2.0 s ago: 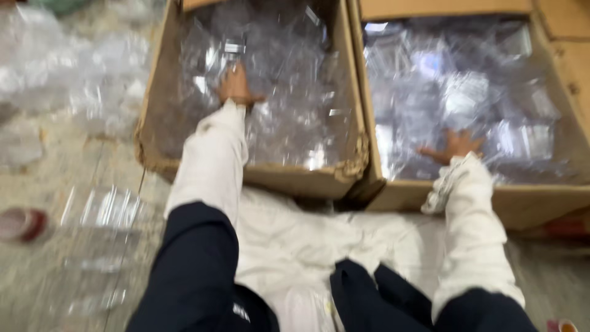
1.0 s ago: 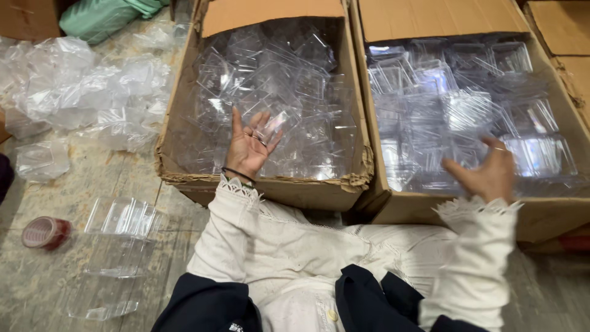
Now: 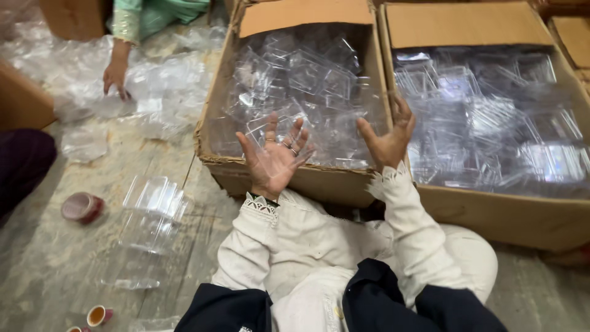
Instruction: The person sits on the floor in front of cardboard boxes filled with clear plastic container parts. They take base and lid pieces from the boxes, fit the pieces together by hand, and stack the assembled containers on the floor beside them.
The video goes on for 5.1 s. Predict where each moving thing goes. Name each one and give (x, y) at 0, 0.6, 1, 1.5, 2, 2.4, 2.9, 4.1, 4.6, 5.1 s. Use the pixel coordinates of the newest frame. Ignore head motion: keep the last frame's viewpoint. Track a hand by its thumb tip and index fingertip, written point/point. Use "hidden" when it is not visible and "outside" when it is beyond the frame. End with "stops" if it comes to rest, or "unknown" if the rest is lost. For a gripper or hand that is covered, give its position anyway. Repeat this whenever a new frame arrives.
clear plastic container base: (281, 152) (286, 157) (355, 228) (338, 218) stops
clear plastic container base: hidden hidden hidden (334, 152) (340, 147) (361, 198) (364, 221) stops
clear plastic container base: hidden hidden hidden hidden hidden hidden hidden (322, 228) (308, 224) (298, 220)
clear plastic container lid: (380, 118) (374, 204) (434, 247) (401, 225) (401, 204) (420, 218) (439, 220) (359, 254) (343, 251) (333, 249)
left hand: (236, 138)/(274, 116) (257, 141)/(286, 129) (339, 192)/(348, 197) (326, 163)/(319, 148) (327, 181)/(338, 176) (341, 228)/(351, 224) (352, 134)/(318, 102) (314, 249)/(322, 181) (296, 239)/(311, 179) (299, 238)/(300, 185)
right hand: (358, 119)/(397, 91) (358, 227)/(382, 183) (425, 267)/(442, 225) (395, 254)/(409, 212) (392, 231)/(409, 191) (410, 231)/(428, 193) (422, 242)/(446, 205) (339, 278)/(370, 232) (321, 285)/(350, 234) (315, 285)/(341, 235)

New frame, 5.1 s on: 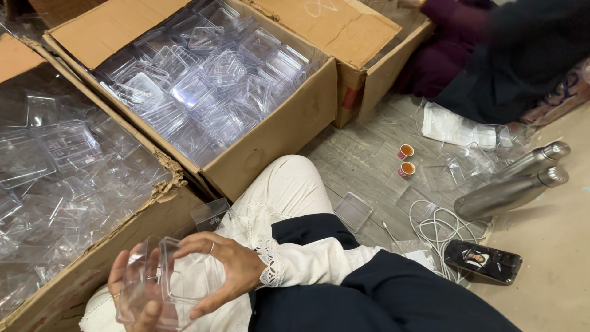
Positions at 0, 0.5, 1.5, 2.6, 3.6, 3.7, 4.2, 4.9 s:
clear plastic container base: (147, 284) (164, 281) (167, 262) (133, 312) (142, 316) (151, 317) (165, 282) outside
clear plastic container lid: (189, 274) (186, 271) (185, 249) (152, 289) (154, 300) (161, 301) (164, 277) outside
left hand: (156, 299)/(122, 255) (173, 300)/(136, 265) (146, 286)/(132, 243) (179, 319)/(102, 311) (157, 313)/(120, 324) (161, 312)/(137, 320) (144, 312)/(129, 307) outside
right hand: (202, 316)/(183, 257) (196, 309)/(183, 258) (197, 278)/(174, 228) (165, 312)/(136, 268) (163, 328)/(140, 289) (166, 330)/(140, 292) (185, 260)/(178, 257) (182, 223)/(172, 213)

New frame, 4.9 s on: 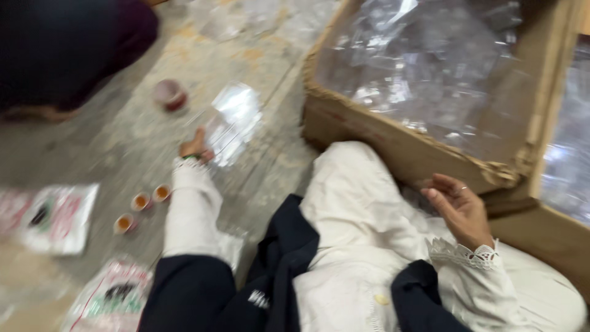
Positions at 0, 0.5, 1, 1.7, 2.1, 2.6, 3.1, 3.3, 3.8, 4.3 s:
clear plastic container base: hidden hidden (341, 39) (429, 181) (426, 191) (439, 201) (403, 212) (409, 209) (393, 184) (193, 116)
clear plastic container lid: hidden hidden outside (466, 189) (444, 221) (451, 224) (421, 221) (424, 219) (403, 184) (195, 112)
left hand: (206, 118)/(210, 148) (341, 64)/(320, 48) (365, 45)/(337, 33) (430, 196)/(428, 183) (424, 199)/(426, 151) (436, 222)/(443, 177) (400, 190)/(413, 188) (413, 244)/(416, 175) (382, 185)/(387, 161) (206, 130)/(206, 128)
right hand: (437, 192)/(439, 176) (571, 180)/outside (582, 173)/outside (500, 202)/(522, 189) (427, 242)/(475, 202) (451, 246)/(496, 208) (417, 270)/(454, 216) (420, 253)/(454, 202) (437, 218)/(425, 194) (398, 194)/(407, 169)

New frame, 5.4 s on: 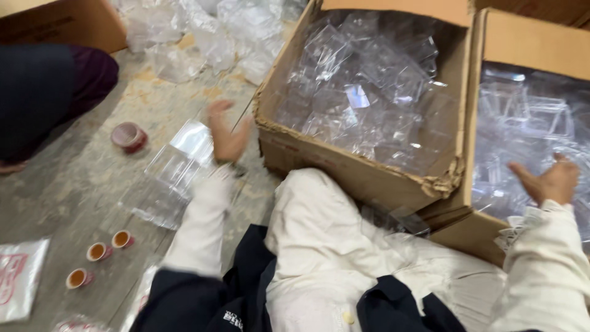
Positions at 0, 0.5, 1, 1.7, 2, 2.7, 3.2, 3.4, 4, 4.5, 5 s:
clear plastic container base: hidden (316, 70) (316, 274) (350, 223) (352, 221) (369, 224) (357, 219) (349, 217) (289, 154) (186, 127) (177, 130)
clear plastic container lid: hidden (503, 171) (574, 186) (389, 230) (400, 235) (387, 237) (375, 237) (366, 232) (290, 149) (188, 124) (178, 127)
left hand: (249, 117)/(229, 100) (326, 76)/(316, 59) (347, 264)/(356, 270) (332, 201)/(374, 184) (332, 207)/(368, 170) (358, 218)/(376, 185) (355, 235)/(355, 183) (358, 232)/(353, 190) (276, 173)/(257, 158) (185, 121)/(182, 143) (326, 112)/(324, 84)
right hand: (506, 160)/(553, 153) (484, 167)/(498, 175) (567, 191)/(583, 196) (369, 254)/(395, 234) (379, 262)/(411, 218) (359, 268)/(403, 211) (363, 265)/(384, 210) (362, 255)/(376, 208) (338, 189)/(340, 172) (443, 185)/(440, 180) (480, 175)/(505, 166)

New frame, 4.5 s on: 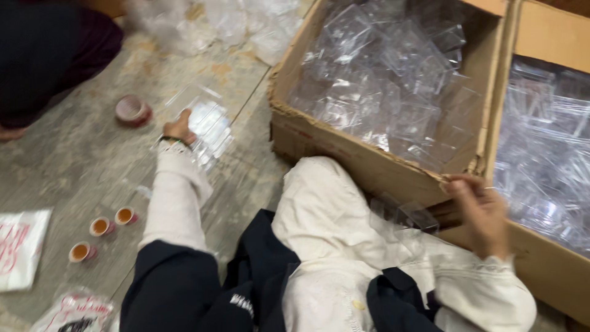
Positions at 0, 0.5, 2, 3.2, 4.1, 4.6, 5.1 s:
clear plastic container base: hidden (336, 70) (385, 168) (376, 193) (302, 207) (319, 194) (332, 211)
clear plastic container lid: hidden (527, 173) (421, 184) (393, 205) (316, 210) (334, 200) (351, 220)
left hand: (195, 100)/(191, 123) (343, 101)/(343, 71) (372, 165)/(385, 151) (361, 191)/(369, 164) (304, 232)/(299, 187) (320, 222)/(328, 167) (336, 254)/(348, 177)
right hand: (460, 187)/(456, 182) (493, 178)/(520, 170) (395, 209)/(422, 194) (373, 232)/(407, 188) (308, 232)/(322, 190) (329, 227)/(343, 184) (345, 260)/(363, 204)

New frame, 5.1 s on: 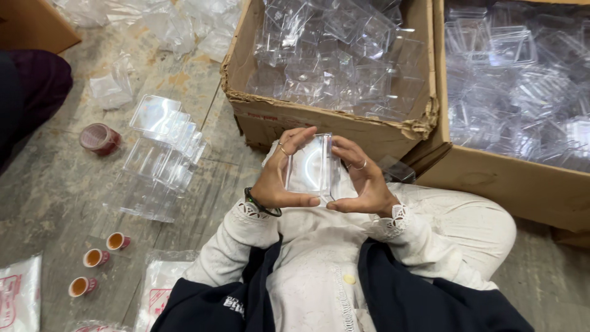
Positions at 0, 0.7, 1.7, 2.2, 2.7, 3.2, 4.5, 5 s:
clear plastic container base: (307, 166) (301, 166) (303, 164) (295, 170) (302, 168) (304, 165) (127, 155) (140, 141)
clear plastic container lid: (325, 169) (315, 169) (314, 164) (304, 174) (310, 166) (309, 162) (126, 151) (140, 138)
left hand: (319, 202)/(313, 131) (308, 195)/(309, 137) (314, 194)/(311, 137) (299, 179)/(306, 147) (319, 192)/(290, 147) (311, 183)/(286, 134) (139, 138)/(137, 174) (264, 73)/(239, 53)
right hand: (331, 209)/(332, 151) (316, 195)/(316, 152) (323, 193)/(317, 151) (315, 203)/(310, 162) (308, 180)/(307, 154) (324, 166)/(321, 153) (398, 143)/(395, 135) (473, 114)/(515, 88)

